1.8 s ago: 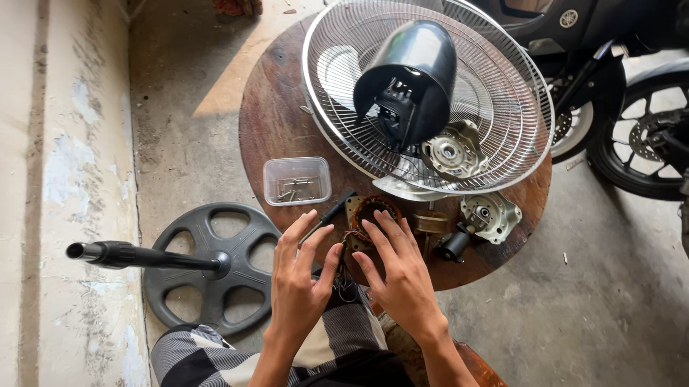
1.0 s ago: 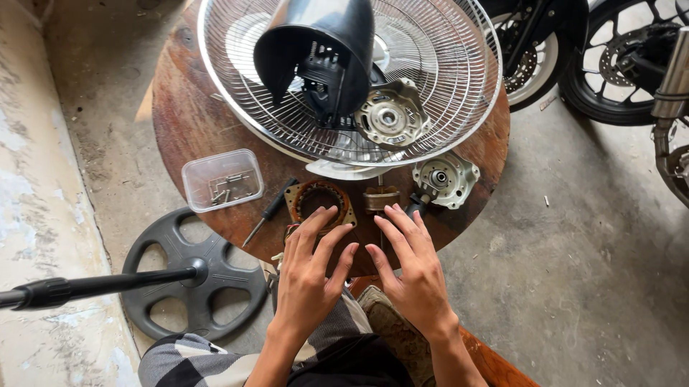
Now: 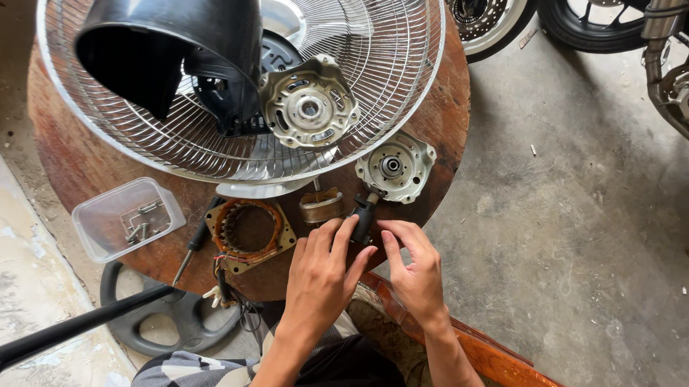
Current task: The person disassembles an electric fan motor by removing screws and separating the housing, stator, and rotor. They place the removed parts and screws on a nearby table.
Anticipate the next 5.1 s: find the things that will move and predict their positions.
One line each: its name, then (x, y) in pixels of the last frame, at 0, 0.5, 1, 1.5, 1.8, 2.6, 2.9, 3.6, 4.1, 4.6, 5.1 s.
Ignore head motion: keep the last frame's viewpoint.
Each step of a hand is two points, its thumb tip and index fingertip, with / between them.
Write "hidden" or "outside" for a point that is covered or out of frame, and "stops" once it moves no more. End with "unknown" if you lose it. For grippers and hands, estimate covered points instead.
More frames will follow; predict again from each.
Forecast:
metal motor end housing with black neck joint: (389, 176) (380, 175) (375, 183) (389, 193) (389, 204) (318, 225) (243, 230) (69, 306) (5, 345) outside outside
left hand: (371, 250)/(352, 216) (361, 240)/(340, 209) (356, 241)/(339, 216) (364, 254)/(354, 231) (354, 284)/(344, 254) (279, 381)/(222, 345) outside/(155, 380) outside outside outside outside
right hand: (384, 234)/(382, 221) (379, 224)/(375, 213) (381, 219)/(378, 212) (409, 217)/(386, 217) (407, 228)/(393, 220) (319, 284)/(306, 273) (223, 309)/(209, 302) outside outside outside outside

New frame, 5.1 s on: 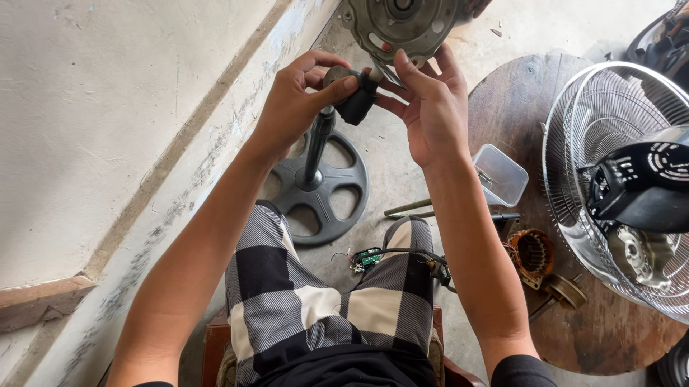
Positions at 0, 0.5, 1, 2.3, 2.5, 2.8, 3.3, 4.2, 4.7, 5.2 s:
metal motor end housing with black neck joint: (394, 32) (373, 21) (354, 22) (355, 32) (355, 34) (349, 31) (367, 41) (356, 47) (340, 38) (372, 36)
left hand: (353, 85)/(348, 67) (336, 73)/(339, 51) (327, 78)/(327, 55) (339, 71)/(347, 69) (339, 69)/(348, 70) (338, 69)/(343, 64) (335, 70)/(338, 65) (333, 66)/(321, 84) (315, 49)/(310, 80) (345, 57)/(339, 73)
right hand: (403, 56)/(406, 35) (379, 46)/(388, 24) (360, 55)/(374, 28) (357, 91)/(355, 63) (350, 95)/(345, 79) (344, 91)/(350, 86) (349, 100)/(361, 69) (322, 117)/(356, 108) (326, 117)/(345, 97) (343, 115)/(350, 80)

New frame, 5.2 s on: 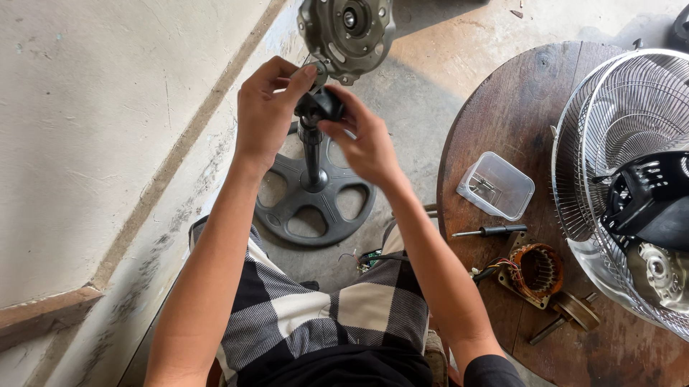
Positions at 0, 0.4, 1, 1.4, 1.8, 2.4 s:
metal motor end housing with black neck joint: (342, 43) (331, 39) (322, 87) (300, 138) (280, 177) (282, 184)
left hand: (311, 70)/(309, 86) (302, 56)/(298, 84) (281, 93)/(287, 102) (325, 220)/(291, 152) (317, 211)/(298, 193) (309, 224)/(312, 204)
right hand: (321, 127)/(327, 89) (351, 106)/(335, 86) (386, 125)/(350, 123) (399, 159)/(353, 163) (382, 186)/(341, 196) (352, 244)/(339, 227)

